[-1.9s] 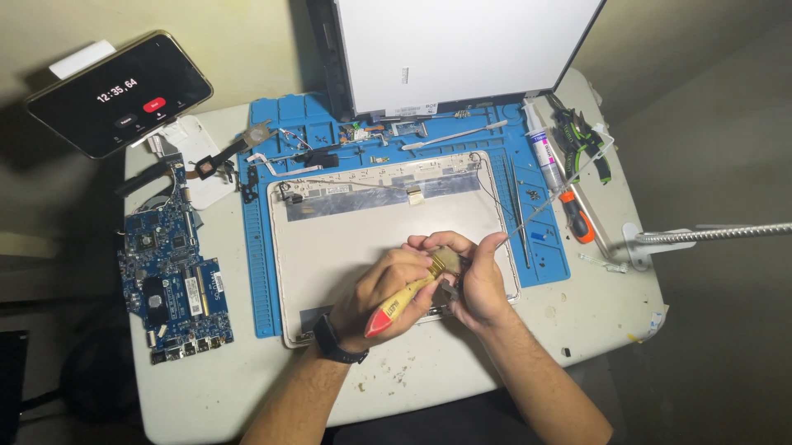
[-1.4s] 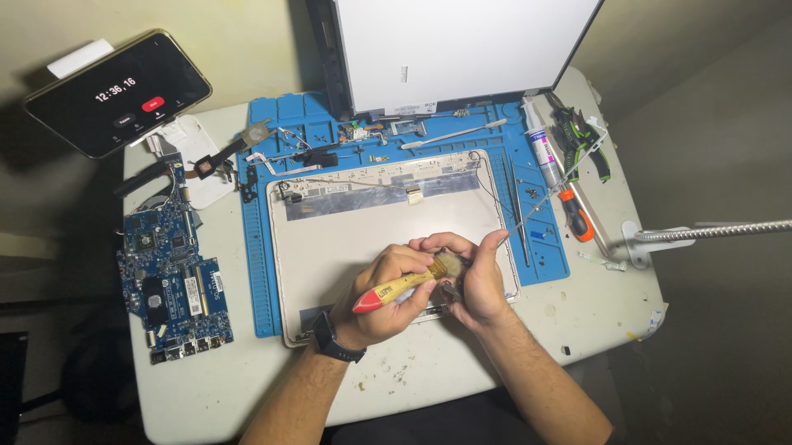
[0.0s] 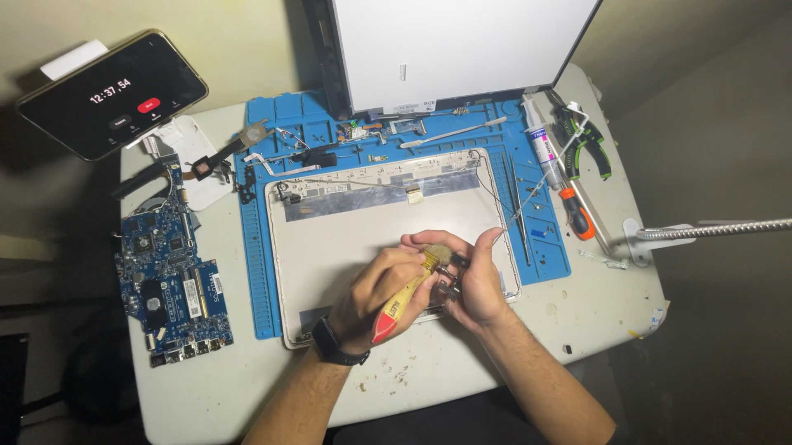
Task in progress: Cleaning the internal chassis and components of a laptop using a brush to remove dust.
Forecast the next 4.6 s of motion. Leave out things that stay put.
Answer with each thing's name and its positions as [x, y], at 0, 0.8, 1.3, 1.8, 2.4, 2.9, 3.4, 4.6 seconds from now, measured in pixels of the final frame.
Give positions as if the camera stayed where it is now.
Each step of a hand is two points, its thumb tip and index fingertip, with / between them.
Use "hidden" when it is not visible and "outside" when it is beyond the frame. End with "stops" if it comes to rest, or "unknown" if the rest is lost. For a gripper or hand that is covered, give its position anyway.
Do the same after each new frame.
wooden paintbrush with red tip: [406, 294] [395, 279] [398, 275] [404, 288] [401, 283] [386, 275] [404, 280] [379, 303]
laptop hinge with long metal rail: [506, 226] [522, 238] [523, 243] [526, 238] [529, 240] [540, 232] [530, 236] [501, 231]
left hand: [429, 279]/[423, 278] [426, 275]/[416, 271] [421, 271]/[412, 267] [435, 283]/[427, 278] [426, 277]/[418, 272] [414, 271]/[405, 269] [435, 274]/[425, 270] [410, 283]/[400, 280]
right hand: [503, 232]/[415, 236] [517, 241]/[416, 242] [515, 246]/[413, 246] [517, 242]/[414, 244] [521, 237]/[416, 245] [519, 227]/[444, 256] [511, 231]/[426, 254] [488, 217]/[415, 233]

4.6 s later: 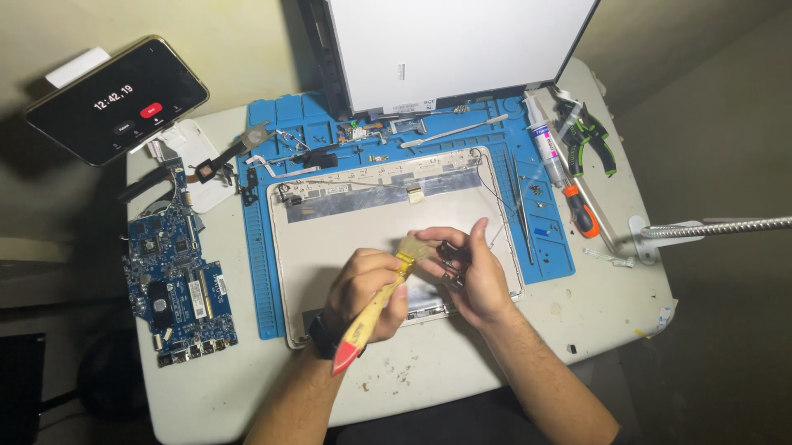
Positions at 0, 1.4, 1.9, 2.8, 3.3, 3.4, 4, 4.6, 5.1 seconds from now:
wooden paintbrush with red tip: [377, 303] [328, 244] [331, 267] [371, 279] [370, 280] [367, 280] [371, 284] [386, 292] [384, 294]
laptop hinge with long metal rail: [501, 230] [354, 231] [380, 242] [368, 217] [372, 214] [369, 218] [373, 217] [380, 207] [376, 213]
left hand: [408, 282]/[398, 280] [367, 229]/[367, 231] [355, 252]/[374, 245] [408, 268]/[405, 250] [409, 266]/[411, 264] [401, 261]/[405, 255] [406, 275]/[405, 273] [415, 276]/[415, 275] [409, 272]/[413, 270]
right hand: [487, 216]/[414, 233] [450, 253]/[416, 227] [443, 250]/[430, 228] [438, 256]/[438, 229] [444, 253]/[447, 226] [438, 257]/[441, 227] [442, 255]/[443, 227] [453, 246]/[453, 222] [445, 250]/[443, 224]

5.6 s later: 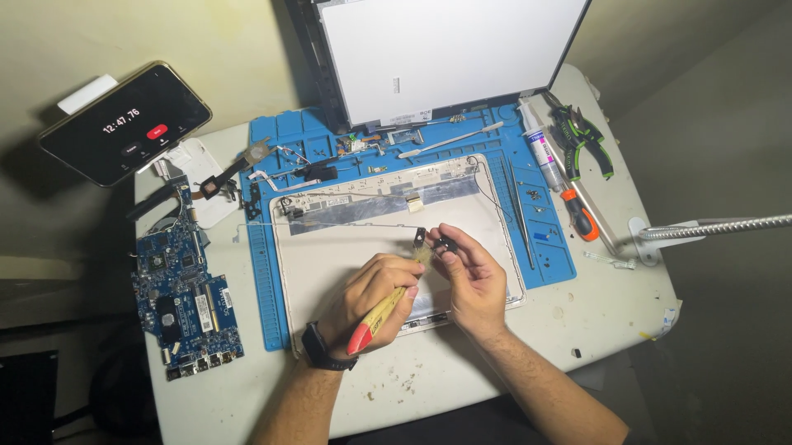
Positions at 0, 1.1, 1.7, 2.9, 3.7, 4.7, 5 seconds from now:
wooden paintbrush with red tip: [387, 304] [384, 305] [376, 289] [360, 279] [371, 297] stops
laptop hinge with long metal rail: [371, 225] [377, 217] [368, 227] [354, 239] [362, 227] [384, 217] [382, 219]
left hand: [415, 285]/[415, 287] [411, 279]/[414, 282] [407, 274]/[400, 273] [389, 273]/[382, 267] [399, 275]/[392, 270] [397, 266]/[390, 267] [406, 275]/[397, 270]
right hand: [445, 252]/[444, 227] [442, 254]/[445, 226] [434, 262]/[441, 231] [428, 266]/[441, 232] [440, 254]/[463, 252] [451, 247]/[472, 250] [448, 244]/[467, 246]

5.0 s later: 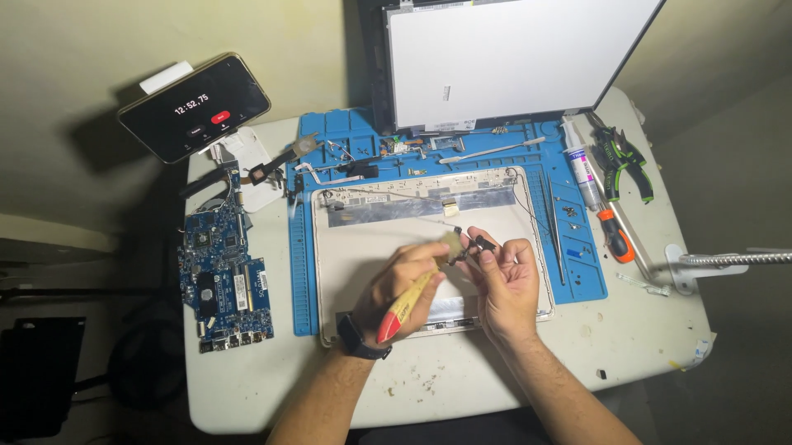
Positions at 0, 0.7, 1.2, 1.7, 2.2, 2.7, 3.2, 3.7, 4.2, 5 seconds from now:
wooden paintbrush with red tip: [415, 292] [406, 296] [414, 310] [400, 290] [426, 319] [427, 308] [432, 319] [427, 298] [430, 308] [417, 301]
laptop hinge with long metal rail: [421, 220] [552, 248] [550, 250] [539, 246] [542, 247] [543, 253] [548, 268] [546, 284] [546, 269] [542, 257]
left hand: [445, 274]/[438, 269] [438, 288]/[429, 285] [449, 301]/[441, 295] [430, 273]/[424, 273] [457, 298]/[456, 301] [457, 289]/[453, 287] [464, 306]/[460, 302] [458, 296]/[452, 293] [460, 297]/[457, 291] [451, 288]/[442, 281]
right hand: [484, 250]/[503, 255] [469, 253]/[463, 226] [454, 271]/[439, 245] [497, 247]/[443, 249] [501, 236]/[450, 252] [507, 233]/[454, 245] [519, 243]/[454, 246] [521, 246]/[455, 252] [514, 241]/[457, 247] [520, 242]/[449, 244]

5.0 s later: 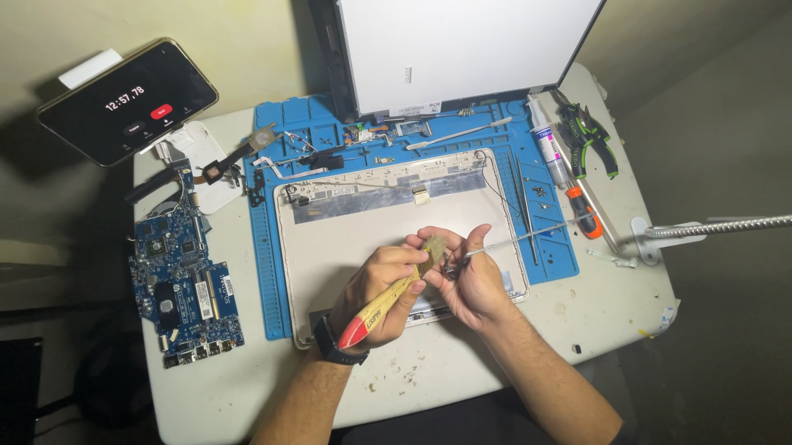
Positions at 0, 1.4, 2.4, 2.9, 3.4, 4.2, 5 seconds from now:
wooden paintbrush with red tip: [389, 297] [409, 293] [401, 306] [398, 309] [373, 285] [304, 259] [233, 267]
laptop hinge with long metal rail: [514, 240] [524, 252] [524, 255] [519, 254] [515, 256] [392, 192] [278, 156]
left hand: [423, 280]/[413, 274] [441, 283]/[433, 280] [433, 282]/[427, 281] [437, 300]/[429, 297] [400, 262]/[397, 265] [326, 234]/[311, 214] [245, 228]/[259, 224]
right hand: [490, 226]/[421, 233] [499, 228]/[436, 231] [463, 225]/[437, 237] [456, 227]/[431, 241] [450, 233]/[436, 239] [481, 173]/[487, 153] [400, 130]/[379, 117]

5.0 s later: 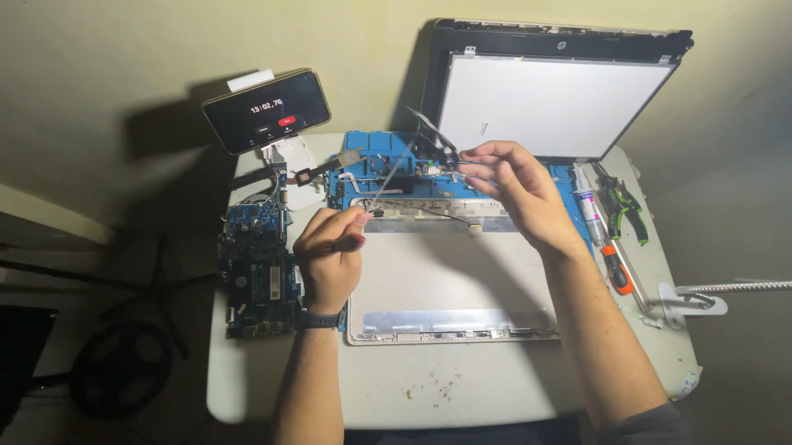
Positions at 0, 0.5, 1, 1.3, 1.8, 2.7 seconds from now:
wooden paintbrush with red tip: [340, 245] [294, 231] [292, 233] [275, 243] [290, 219] [352, 211]
laptop hinge with long metal rail: [398, 164] [310, 139] [308, 137] [263, 138] [297, 133] [373, 170]
laptop hinge with long metal rail: hidden hidden [418, 166] [397, 156] [418, 144] [518, 202]
cable with black foil tabs: [397, 184] [397, 184] [397, 184] [397, 184] [400, 196] [402, 200]
left hand: [360, 215]/[366, 216] [311, 203]/[318, 200] [310, 202]/[317, 197] [294, 207]/[297, 197] [302, 199]/[304, 196] [337, 222]/[339, 203]
right hand: [501, 160]/[477, 150] [445, 179]/[434, 173] [444, 165]/[428, 160] [469, 153]/[446, 149] [505, 159]/[488, 158] [528, 272]/[525, 269]

